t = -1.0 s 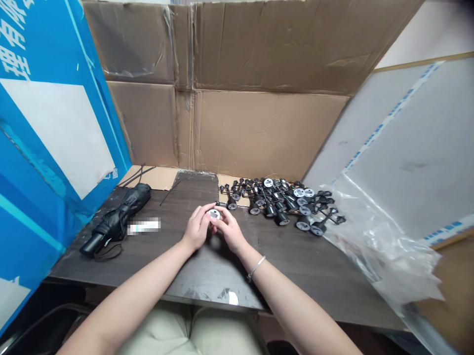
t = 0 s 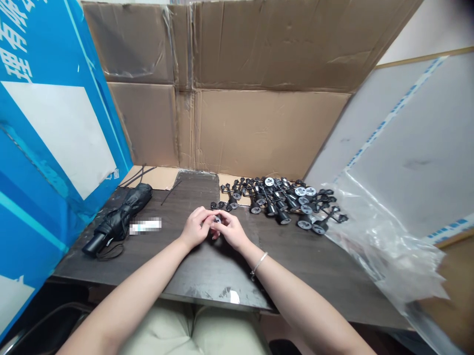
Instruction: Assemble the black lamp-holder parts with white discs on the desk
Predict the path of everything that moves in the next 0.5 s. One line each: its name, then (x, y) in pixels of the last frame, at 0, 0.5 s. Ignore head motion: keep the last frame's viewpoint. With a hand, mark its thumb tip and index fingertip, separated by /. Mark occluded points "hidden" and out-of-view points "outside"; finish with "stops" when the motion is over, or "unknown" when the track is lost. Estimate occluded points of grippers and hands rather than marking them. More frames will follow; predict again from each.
left hand: (212, 217)/(219, 214) (195, 209)/(208, 204)

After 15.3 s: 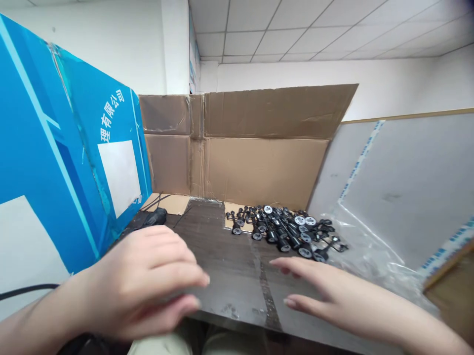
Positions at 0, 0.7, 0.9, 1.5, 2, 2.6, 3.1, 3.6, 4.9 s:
black lamp holder with white disc: (236, 228) (236, 228) (235, 232) (237, 228) (221, 231) (212, 240) (214, 240) (208, 250) (202, 306)
right hand: (298, 295)/(284, 268) (235, 233)/(235, 223) (237, 233)/(236, 226) (237, 228)/(239, 224) (223, 231)/(224, 228) (217, 242)/(213, 235) (219, 242)/(214, 237) (218, 250)/(211, 248) (212, 336)/(213, 330)

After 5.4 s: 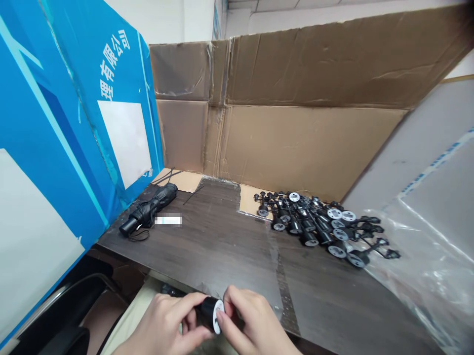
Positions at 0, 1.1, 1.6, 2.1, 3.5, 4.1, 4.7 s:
black lamp holder with white disc: (210, 313) (208, 311) (206, 302) (207, 302) (206, 344) (204, 337) (202, 313)
left hand: (206, 331)/(212, 304) (204, 324)/(209, 304) (205, 319)/(205, 296) (205, 319)/(209, 287) outside/(216, 324) outside/(217, 319) (203, 338)/(211, 298)
right hand: (219, 312)/(230, 323) (216, 307)/(223, 325) (221, 298)/(222, 307) (217, 300)/(222, 308) (213, 341)/(217, 346) (209, 336)/(217, 327) (207, 307)/(204, 303)

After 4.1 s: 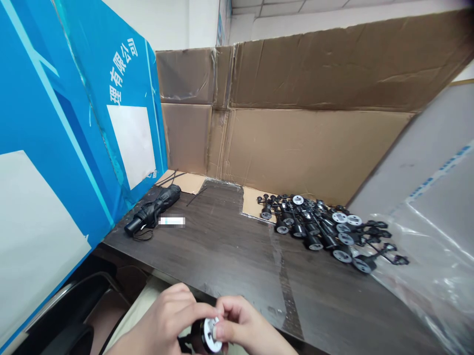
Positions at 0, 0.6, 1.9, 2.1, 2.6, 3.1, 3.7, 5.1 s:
black lamp holder with white disc: (207, 335) (205, 312) (231, 212) (227, 214) (227, 212) (224, 215) stops
left hand: outside/(219, 318) (206, 336)/(213, 298) (224, 215)/(234, 204) (221, 221)/(228, 207) (221, 220)/(224, 204) (220, 223)/(227, 206) (221, 215)/(227, 207) (222, 215)/(229, 209)
right hand: (212, 333)/(220, 327) (210, 306)/(207, 302) (232, 219)/(232, 208) (227, 223)/(227, 211) (229, 221)/(229, 207) (226, 224)/(225, 208) (227, 222)/(225, 208) (228, 216)/(226, 209)

